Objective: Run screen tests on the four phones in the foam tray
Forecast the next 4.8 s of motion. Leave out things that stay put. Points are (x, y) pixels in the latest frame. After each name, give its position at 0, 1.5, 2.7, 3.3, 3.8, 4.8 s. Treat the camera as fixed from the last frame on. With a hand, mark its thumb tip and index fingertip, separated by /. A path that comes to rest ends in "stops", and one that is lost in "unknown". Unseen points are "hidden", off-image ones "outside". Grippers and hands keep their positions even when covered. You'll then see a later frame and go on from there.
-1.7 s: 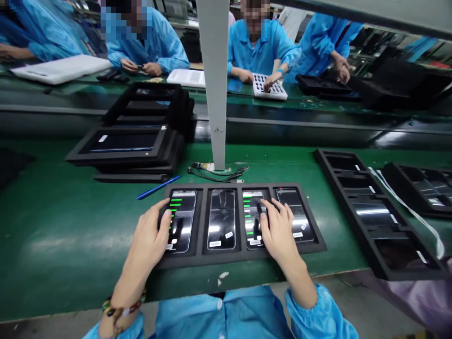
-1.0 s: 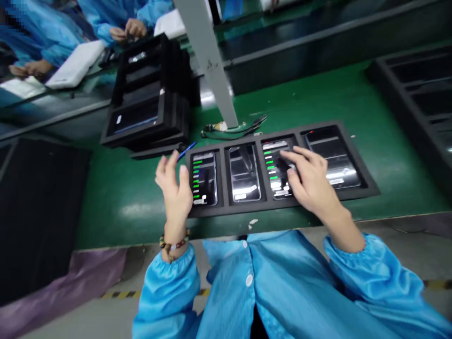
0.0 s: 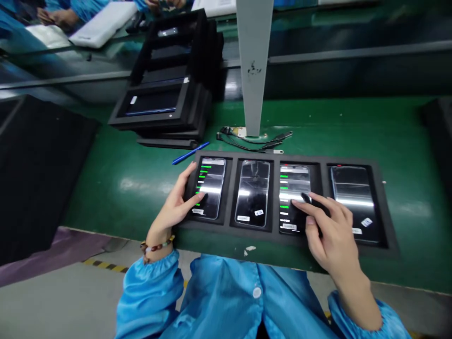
black foam tray with four phones: (279, 198) (334, 192) outside stops
black foam tray: (161, 71) (161, 71) (156, 75) (176, 134) (236, 214) (259, 197)
smartphone: hidden hidden hidden (84, 96) (156, 202) (196, 192)
smartphone: hidden hidden hidden (130, 108) (211, 206) (237, 195)
smartphone: hidden hidden hidden (152, 137) (262, 220) (280, 197)
smartphone: (152, 102) (152, 102) (149, 103) (210, 161) (329, 232) (331, 200)
left hand: (203, 193)/(194, 164) (233, 147)/(246, 154) (95, 75)/(109, 105) (169, 197)/(167, 188) (111, 194)/(149, 191) (209, 188)/(205, 171)
right hand: (311, 219)/(296, 204) outside unknown

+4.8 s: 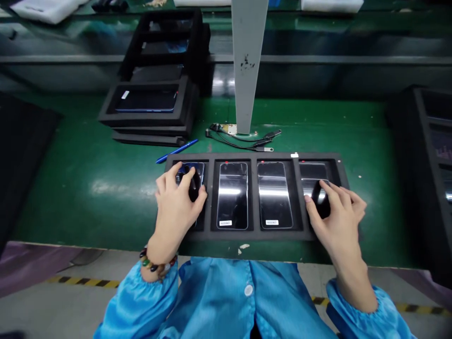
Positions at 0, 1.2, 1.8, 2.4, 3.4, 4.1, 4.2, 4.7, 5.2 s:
black foam tray: (253, 196) (253, 196) (253, 196) (253, 196) (253, 196) (253, 196) (253, 196) (253, 196) (250, 207)
smartphone: (188, 194) (188, 194) (188, 194) (188, 194) (188, 194) (181, 196) (180, 197) (182, 203) (185, 220)
smartphone: (318, 193) (318, 193) (318, 193) (318, 193) (318, 193) (316, 196) (316, 197) (319, 199) (330, 209)
left hand: (199, 188)/(193, 170) (237, 187)/(244, 175) (219, 210)/(226, 198) (173, 207)/(180, 200) (174, 191)/(168, 173) (186, 177)/(188, 167) (191, 171)/(192, 164) (199, 172)/(192, 169) (195, 169)/(188, 181)
right hand: (308, 199)/(320, 182) (258, 209)/(270, 198) (338, 218)/(324, 205) (255, 215)/(244, 195) (335, 202)/(336, 187) unknown

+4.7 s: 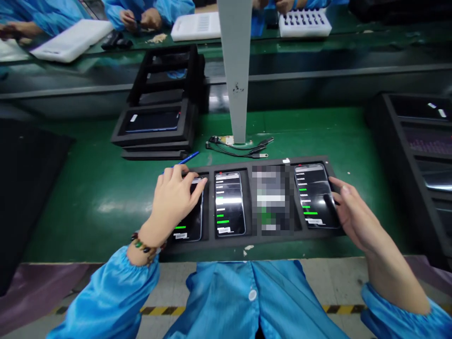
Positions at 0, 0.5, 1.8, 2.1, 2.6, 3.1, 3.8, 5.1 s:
black foam tray: (250, 201) (252, 209) (249, 191) stops
smartphone: (189, 209) (192, 223) (193, 246) (193, 247) (188, 212) stops
smartphone: (230, 203) (230, 203) (230, 203) (230, 203) (231, 208) (235, 218) (229, 205) (229, 205)
smartphone: (270, 199) (270, 199) (282, 214) (275, 203) stops
smartphone: (316, 196) (326, 204) (318, 201) stops
left hand: (203, 179)/(196, 178) (200, 177)/(193, 189) (204, 195)/(196, 210) (188, 209)/(187, 204) (170, 211)/(173, 194) (174, 196)/(177, 182) (172, 207)/(180, 203) (214, 223)/(221, 208)
right hand: (341, 185)/(328, 180) (352, 200)/(347, 184) (294, 221)/(300, 193) (256, 237)/(256, 211) (231, 219)/(243, 189) (242, 240)/(251, 201) (347, 212)/(329, 193) (337, 194)/(320, 182)

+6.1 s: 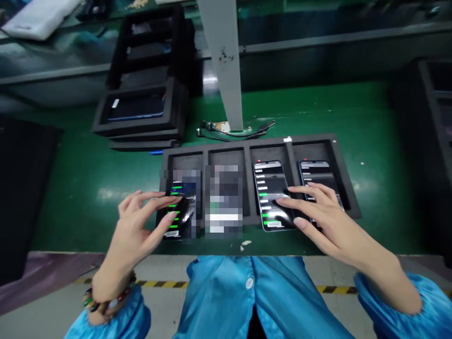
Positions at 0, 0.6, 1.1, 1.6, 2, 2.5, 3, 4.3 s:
black adapter cable bunch: (234, 132) (234, 132) (234, 132) (234, 132) (216, 128) (199, 92) outside (110, 204)
left hand: (171, 213)/(175, 201) (172, 229)/(177, 217) (145, 176)/(152, 170) (156, 158)/(159, 155) (156, 158)/(159, 155) (150, 160)/(152, 155) unknown
right hand: (294, 219)/(277, 201) (296, 224)/(278, 207) (231, 225)/(219, 206) (208, 160)/(214, 156) (213, 145)/(213, 132) (199, 101)/(212, 102) unknown

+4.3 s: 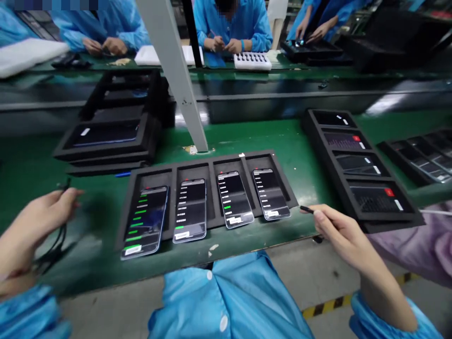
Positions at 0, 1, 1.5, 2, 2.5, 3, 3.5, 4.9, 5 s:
short black adapter cable: (308, 210) (290, 237) (286, 235) (280, 228) (283, 228) (287, 226) hidden (295, 229) (295, 229)
black adapter cable bunch: (58, 231) (123, 184) (123, 184) (123, 184) (123, 184) (123, 184) (77, 225) (116, 288) (144, 284)
left hand: (89, 182)/(81, 202) (249, 193)/(264, 192) (236, 169)/(244, 168) (264, 166)/(261, 172) (262, 166)/(260, 174) (265, 168)/(260, 177) (74, 218)/(55, 224) (112, 324)/(110, 306) (147, 310)/(148, 306)
right hand: (316, 214)/(304, 215) (291, 240)/(284, 240) (288, 237)/(281, 234) (286, 230)/(280, 227) (286, 228)/(279, 226) (290, 230)/(288, 224) (235, 231)/(225, 234) outside/(101, 301) (100, 334)/(123, 310)

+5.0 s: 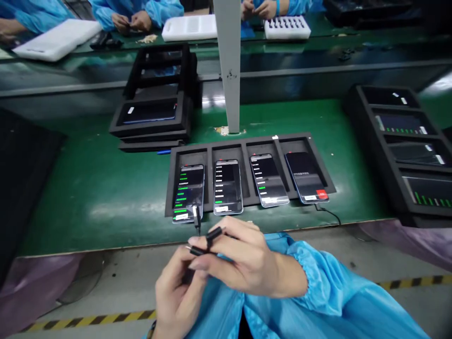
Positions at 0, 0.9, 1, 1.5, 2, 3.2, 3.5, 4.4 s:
short black adapter cable: hidden (305, 229) (296, 226) (284, 219) (282, 213) (292, 215) stops
black adapter cable bunch: (200, 243) (258, 193) (255, 194) (250, 193) (248, 192) (260, 234) (243, 229) (235, 224)
left hand: (206, 263)/(204, 259) (277, 177)/(271, 176) (262, 166)/(264, 171) (254, 159)/(257, 153) (258, 156)/(254, 160) (207, 180)/(214, 169) (214, 162)/(218, 158) (223, 168)/(224, 162)
right hand: (190, 270)/(197, 257) (311, 226)/(296, 213) (299, 226)/(288, 222) (287, 220)/(281, 220) (283, 215)/(278, 217) (260, 230)/(251, 232) (237, 231)/(232, 231) (234, 224)/(232, 224)

